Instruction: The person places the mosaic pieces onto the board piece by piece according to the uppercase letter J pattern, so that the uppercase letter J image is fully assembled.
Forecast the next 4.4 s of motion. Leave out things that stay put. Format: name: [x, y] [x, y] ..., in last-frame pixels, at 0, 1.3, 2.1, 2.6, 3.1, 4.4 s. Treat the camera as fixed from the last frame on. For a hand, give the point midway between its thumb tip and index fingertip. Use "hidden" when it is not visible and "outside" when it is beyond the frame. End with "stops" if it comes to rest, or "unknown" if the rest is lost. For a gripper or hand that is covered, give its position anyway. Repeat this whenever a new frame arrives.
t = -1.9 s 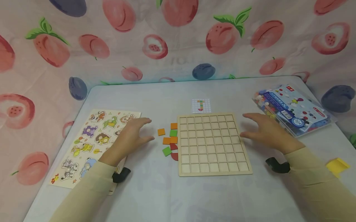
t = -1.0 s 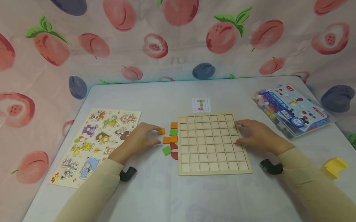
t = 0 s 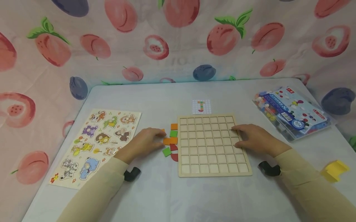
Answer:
orange square tile: [167, 141] [167, 141] [174, 133] [183, 130] [189, 128] [198, 127]
left hand: [166, 140] [166, 141] [173, 133] [183, 130] [188, 128] [198, 126]

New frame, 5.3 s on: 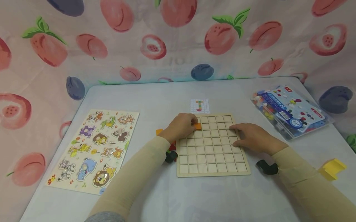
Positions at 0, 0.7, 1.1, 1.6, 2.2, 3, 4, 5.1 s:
left hand: [197, 125] [197, 126] [195, 123] [186, 120] [174, 127] [170, 134] [170, 132] [169, 130]

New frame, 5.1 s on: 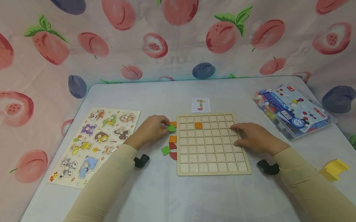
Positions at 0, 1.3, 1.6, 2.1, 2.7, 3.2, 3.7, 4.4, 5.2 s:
green square tile: [171, 129] [193, 126] [199, 126] [204, 125] stops
left hand: [170, 128] [190, 125] [196, 125] [202, 125] [204, 124] [205, 124] [206, 124] [203, 123] [195, 121]

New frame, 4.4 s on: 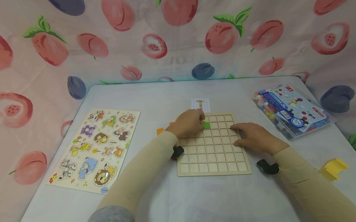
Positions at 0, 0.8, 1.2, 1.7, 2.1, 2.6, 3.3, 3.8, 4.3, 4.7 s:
orange square tile: [171, 124] [171, 124] [171, 124] [171, 124] [171, 124] [173, 125] [173, 126] [173, 124] [176, 123] [181, 123]
left hand: [203, 123] [195, 121] [188, 122] [181, 123] [176, 124] [174, 125] [173, 125] [173, 123] [177, 122] [183, 122]

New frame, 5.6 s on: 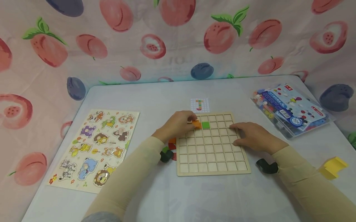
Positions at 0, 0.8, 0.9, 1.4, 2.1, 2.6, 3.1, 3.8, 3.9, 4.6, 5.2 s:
orange square tile: [196, 123] [207, 124] [208, 124] [212, 125] stops
left hand: [197, 123] [208, 124] [209, 124] [213, 124] stops

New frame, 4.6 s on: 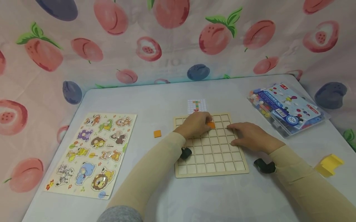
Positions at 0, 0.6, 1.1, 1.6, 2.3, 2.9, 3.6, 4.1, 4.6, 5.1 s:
orange square tile: [157, 134] [157, 134] [157, 134] [157, 134] [157, 134] [157, 134] [158, 133] [159, 132] [163, 132] [172, 131]
left hand: [212, 125] [210, 123] [186, 126] [167, 130] [161, 133] [157, 132] [157, 133] [158, 132] [162, 131] [171, 131]

